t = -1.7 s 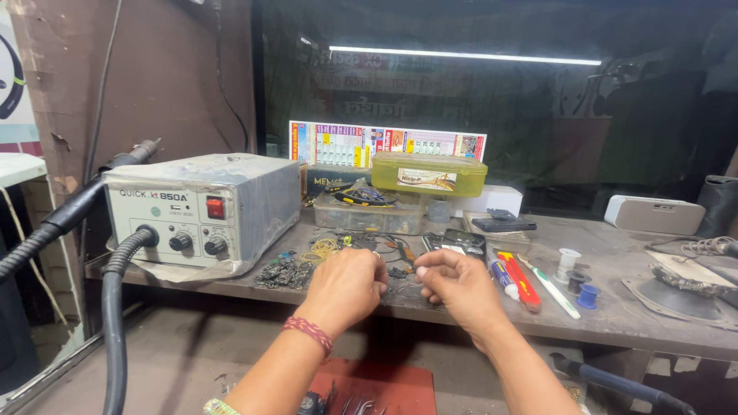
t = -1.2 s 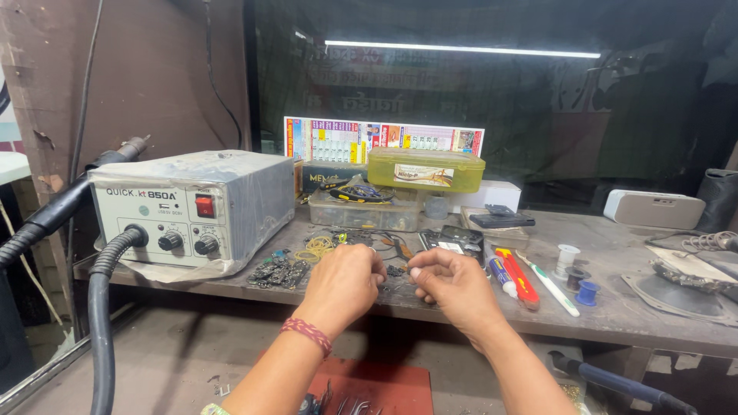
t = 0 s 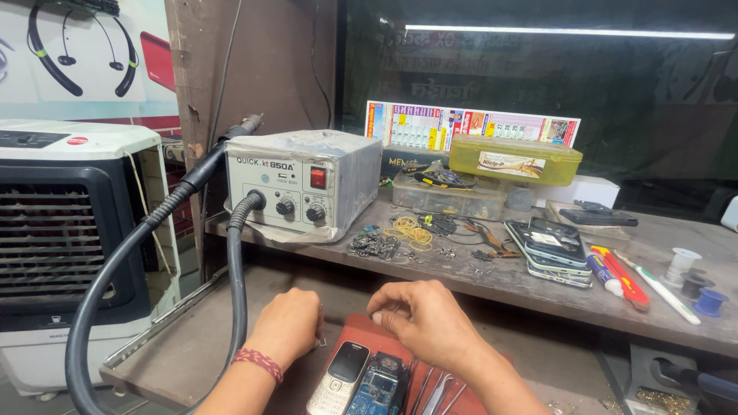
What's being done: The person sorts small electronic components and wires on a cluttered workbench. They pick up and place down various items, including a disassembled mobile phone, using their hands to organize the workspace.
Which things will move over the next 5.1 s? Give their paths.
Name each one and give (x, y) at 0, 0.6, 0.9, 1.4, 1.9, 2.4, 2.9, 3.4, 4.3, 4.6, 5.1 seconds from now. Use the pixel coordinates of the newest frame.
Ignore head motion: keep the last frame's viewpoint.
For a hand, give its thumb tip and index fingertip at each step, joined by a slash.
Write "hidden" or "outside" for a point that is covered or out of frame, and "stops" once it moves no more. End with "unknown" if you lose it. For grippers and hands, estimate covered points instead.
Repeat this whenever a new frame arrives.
left hand: (307, 340)/(313, 336) (311, 313)/(311, 312) (349, 293)/(354, 283) (428, 253)/(432, 246) (434, 245)/(445, 241) (413, 259)/(440, 265) (403, 253)/(431, 245) (370, 268)/(379, 267) (303, 331)/(314, 331) (307, 333)/(315, 335) (313, 339)/(316, 333)
right hand: (379, 317)/(372, 308) (371, 324)/(364, 317) (392, 288)/(388, 279) (476, 243)/(474, 239) (478, 247)/(475, 243) (480, 246)/(477, 240) (480, 247)/(477, 241) (463, 258)/(459, 250) (373, 334)/(366, 326) (358, 348)/(355, 339) (347, 336)/(346, 330)

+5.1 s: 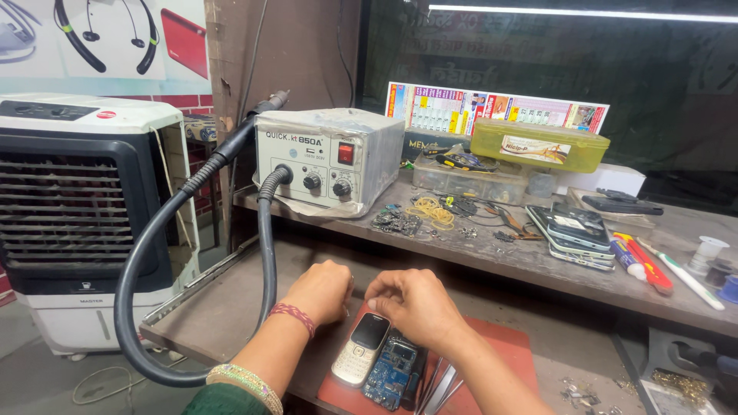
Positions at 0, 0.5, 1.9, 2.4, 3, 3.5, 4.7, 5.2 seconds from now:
pile of small metal components: (580, 395) (580, 395) (580, 395) (580, 395) (580, 395) (580, 395) (594, 397) (604, 388)
left hand: (338, 310)/(341, 305) (342, 287)/(342, 284) (316, 271)/(322, 269) (317, 270)/(316, 267) (372, 274)/(375, 271) (558, 364)/(561, 357) (576, 370)/(586, 360) (572, 370)/(581, 360)
right hand: (374, 304)/(373, 299) (382, 301)/(380, 301) (325, 288)/(328, 284) (305, 283)/(315, 272) (428, 287)/(421, 285) (602, 375)/(608, 371) (607, 383)/(603, 377) (608, 370)/(598, 362)

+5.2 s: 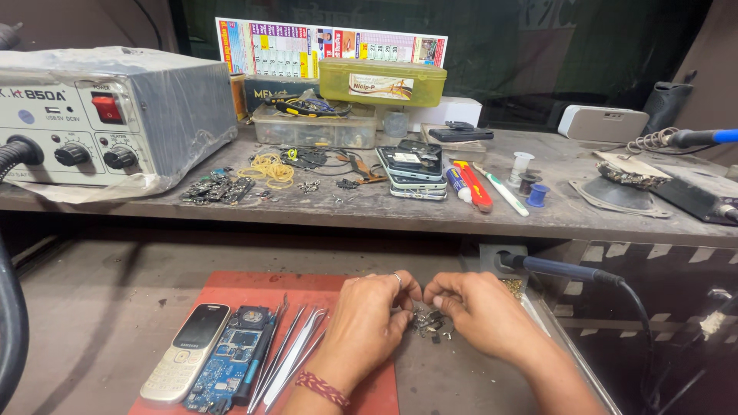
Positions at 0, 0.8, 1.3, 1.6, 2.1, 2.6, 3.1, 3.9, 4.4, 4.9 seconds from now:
left hand: (406, 310)/(412, 298) (383, 288)/(395, 279) (380, 289)/(392, 282) (377, 283)/(388, 273) (378, 292)/(391, 281) (396, 307)/(403, 290) (401, 304)/(407, 297) (399, 307)/(408, 302) (403, 312)/(409, 310) (392, 308)/(406, 309)
right hand: (437, 299)/(431, 293) (446, 296)/(432, 288) (427, 295)/(406, 292) (400, 310)/(392, 295) (426, 306)/(420, 298) (458, 292)/(445, 286) (481, 307)/(461, 292) (472, 293)/(452, 283) (467, 322)/(459, 317) (449, 310)/(442, 307)

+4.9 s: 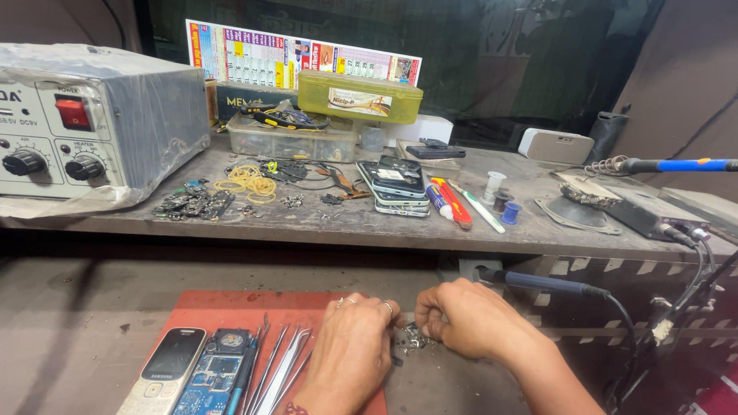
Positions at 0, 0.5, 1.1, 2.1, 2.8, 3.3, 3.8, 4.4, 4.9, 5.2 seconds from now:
left hand: (380, 327)/(394, 327) (371, 322)/(382, 317) (376, 324)/(387, 317) (391, 318)/(385, 312) (376, 298)/(370, 302) (374, 304)/(376, 295) (384, 335)/(413, 304) (380, 327)/(400, 310) (392, 317)/(387, 314) (379, 315)/(376, 307)
right hand: (436, 326)/(428, 324) (400, 374)/(388, 347) (415, 356)/(411, 322) (415, 339)/(424, 318) (394, 340)/(383, 323) (411, 319)/(411, 311) (456, 337)/(442, 326) (440, 333)/(432, 320) (418, 325)/(414, 311) (396, 321)/(400, 304)

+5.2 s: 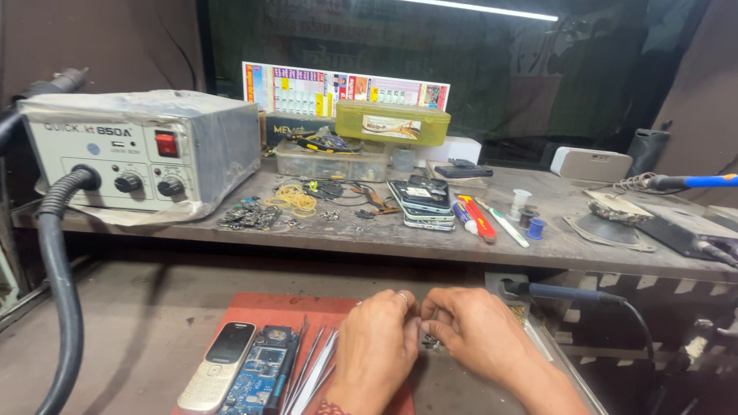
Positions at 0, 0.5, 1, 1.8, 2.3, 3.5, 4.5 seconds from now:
bunch of metal tweezers: (315, 372) (315, 372) (308, 382) (310, 382) (331, 384) (318, 353) hidden
black and blue screwdriver: (285, 370) (285, 370) (285, 370) (288, 381) (308, 374) (270, 357) hidden
left hand: (412, 322)/(410, 315) (281, 334)/(284, 331) (270, 351)/(266, 354) (268, 363)/(289, 356) (273, 359)/(294, 347) (266, 215)/(271, 204) (291, 213)/(300, 206)
right hand: (427, 328)/(431, 313) (352, 364)/(344, 345) (340, 369)/(317, 358) (336, 377)/(319, 360) (339, 361)/(326, 344) (358, 205)/(360, 197) (357, 229)/(343, 222)

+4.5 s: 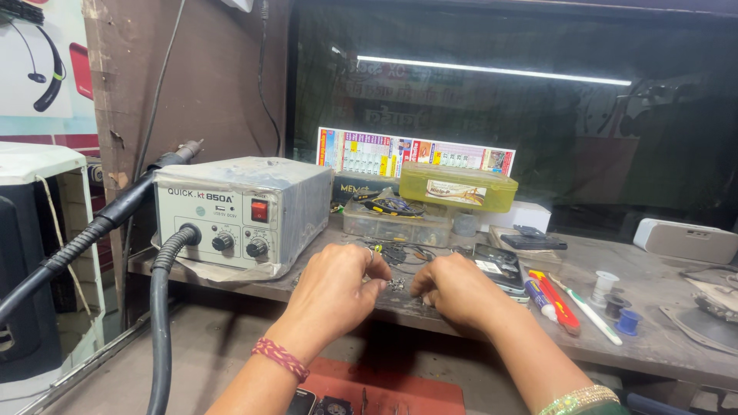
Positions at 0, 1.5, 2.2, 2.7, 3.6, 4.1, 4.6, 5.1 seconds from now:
bunch of yellow rubber bands: (368, 268) (368, 268) (365, 254) (365, 257) (351, 252) (371, 238) (392, 235) (398, 239)
left hand: (374, 285)/(383, 278) (348, 269)/(364, 264) (338, 219)/(356, 215) (344, 222)/(356, 217) (334, 222)/(347, 218) (339, 241)/(349, 237) (367, 263)/(375, 259) (371, 265)/(371, 259)
right hand: (432, 301)/(417, 292) (420, 288)/(408, 286) (383, 257)/(367, 248) (375, 268)/(359, 259) (358, 259)/(351, 249) (372, 235)/(364, 234) (400, 235)/(388, 232) (405, 239)/(393, 236)

